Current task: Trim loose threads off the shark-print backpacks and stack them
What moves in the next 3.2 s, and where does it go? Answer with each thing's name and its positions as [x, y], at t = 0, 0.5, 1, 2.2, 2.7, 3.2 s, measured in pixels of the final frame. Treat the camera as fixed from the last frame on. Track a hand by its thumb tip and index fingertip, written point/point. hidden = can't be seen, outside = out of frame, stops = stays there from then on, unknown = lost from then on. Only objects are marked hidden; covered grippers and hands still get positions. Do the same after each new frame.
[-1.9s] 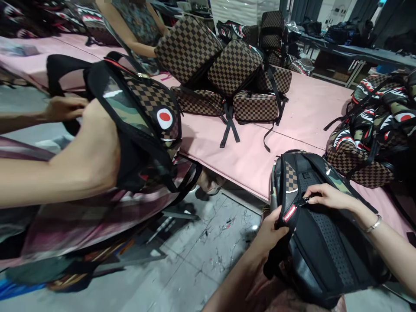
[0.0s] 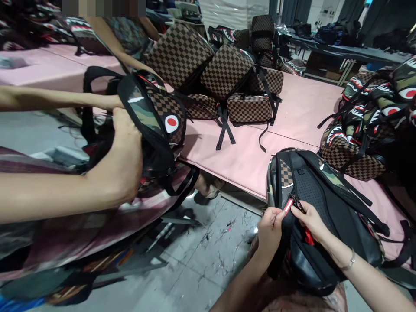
checkered camo shark-print backpack: [320, 218] [331, 223] [338, 236] [338, 235] [340, 236] [335, 233]
red-handled thread snips: [304, 221] [324, 209] [337, 249] [324, 264] [303, 211] [308, 232]
left hand: [282, 214]/[283, 217] [272, 247]/[271, 234] [316, 272]/[313, 253] [318, 277]/[314, 257] [301, 243]/[292, 221] [286, 244]/[287, 238]
right hand: [293, 206]/[296, 210] [316, 190]/[320, 197] [340, 250]/[334, 240] [334, 264]/[327, 259] [300, 216]/[302, 219] [311, 235]/[308, 229]

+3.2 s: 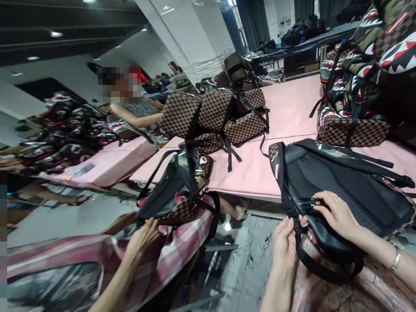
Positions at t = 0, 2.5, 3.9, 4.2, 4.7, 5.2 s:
checkered camo shark-print backpack: [338, 195] [342, 199] [340, 185] [338, 192] [339, 191] [335, 189]
red-handled thread snips: [313, 203] [335, 218] [382, 223] [362, 206] [357, 227] [403, 188]
right hand: [317, 204]/[313, 201] [328, 208]/[327, 202] [366, 214]/[363, 219] [366, 214]/[362, 208] [366, 234]/[356, 226] [401, 196]/[399, 185]

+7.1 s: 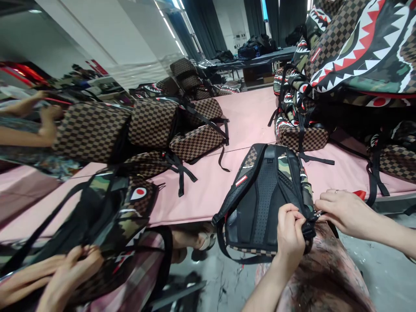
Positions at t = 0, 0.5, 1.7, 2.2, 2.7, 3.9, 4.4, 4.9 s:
red-handled thread snips: [320, 214] [322, 211] [329, 219] [322, 232] [326, 226] [313, 212] [310, 214] [326, 225]
left hand: [296, 219]/[303, 221] [296, 213]/[298, 215] [297, 210]/[301, 212] [305, 217]/[310, 220] [298, 212]/[289, 222] [290, 203]/[286, 212] [292, 203]/[291, 213] [292, 200]/[292, 207]
right hand: [318, 214]/[322, 216] [322, 214]/[322, 213] [324, 215]/[317, 207] [315, 231]/[309, 231] [304, 239]/[299, 238] [315, 214]/[312, 211] [313, 217]/[312, 215] [317, 228]/[316, 213]

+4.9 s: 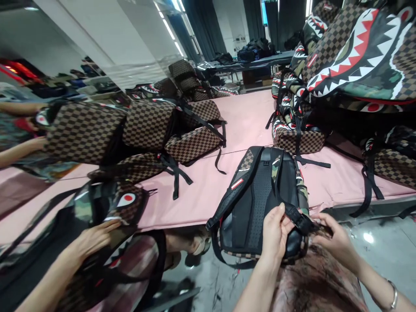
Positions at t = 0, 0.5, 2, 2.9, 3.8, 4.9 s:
red-handled thread snips: [321, 229] [322, 227] hidden [322, 244] [320, 236] [341, 214]
left hand: [287, 204]/[287, 211] [301, 209]/[303, 202] [298, 255]/[293, 219] [317, 258]/[309, 220] [303, 242]/[312, 246] unknown
right hand: [312, 232]/[312, 217] [310, 221]/[310, 219] unknown

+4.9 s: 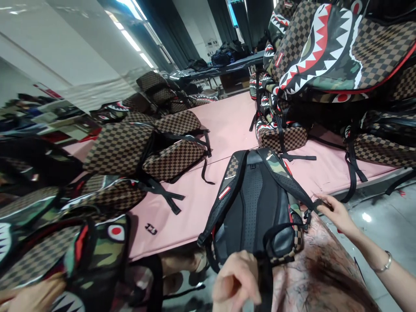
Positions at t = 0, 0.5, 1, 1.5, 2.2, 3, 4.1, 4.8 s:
checkered camo shark-print backpack: [255, 208] [253, 211] [262, 213] [265, 210] [264, 168] [268, 162] [267, 164] [273, 166]
red-handled thread snips: [326, 205] [314, 203] [315, 194] [316, 187] [317, 188] [304, 193] [301, 167] [297, 109]
right hand: [317, 204]/[316, 198] [302, 198]/[307, 204] [292, 259]/[301, 262] [305, 172]/[306, 177] [303, 177]/[311, 153] [298, 187]/[300, 162] [294, 165]/[300, 157] [289, 118]/[290, 104]

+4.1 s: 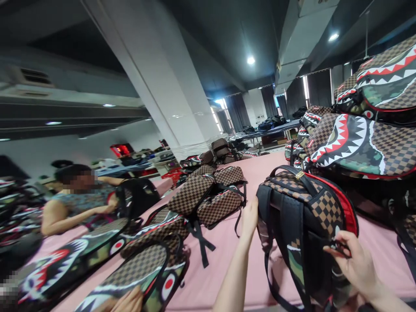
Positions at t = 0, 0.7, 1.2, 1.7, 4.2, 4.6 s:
checkered camo shark-print backpack: [304, 232] [314, 239] [314, 238] [310, 240] [248, 180] [266, 176]
red-handled thread snips: [338, 247] [328, 212] [312, 226] [308, 230] [365, 225] [388, 179]
left hand: [256, 195]/[262, 202] [289, 235]/[290, 215] [289, 217]/[291, 211] [286, 219]/[288, 227] [249, 210]/[254, 209] [280, 231]/[280, 228]
right hand: [330, 243]/[336, 236] [324, 219]/[323, 205] [322, 235]/[320, 230] [315, 237]/[317, 237] [356, 210]/[359, 219] [379, 164]/[375, 163]

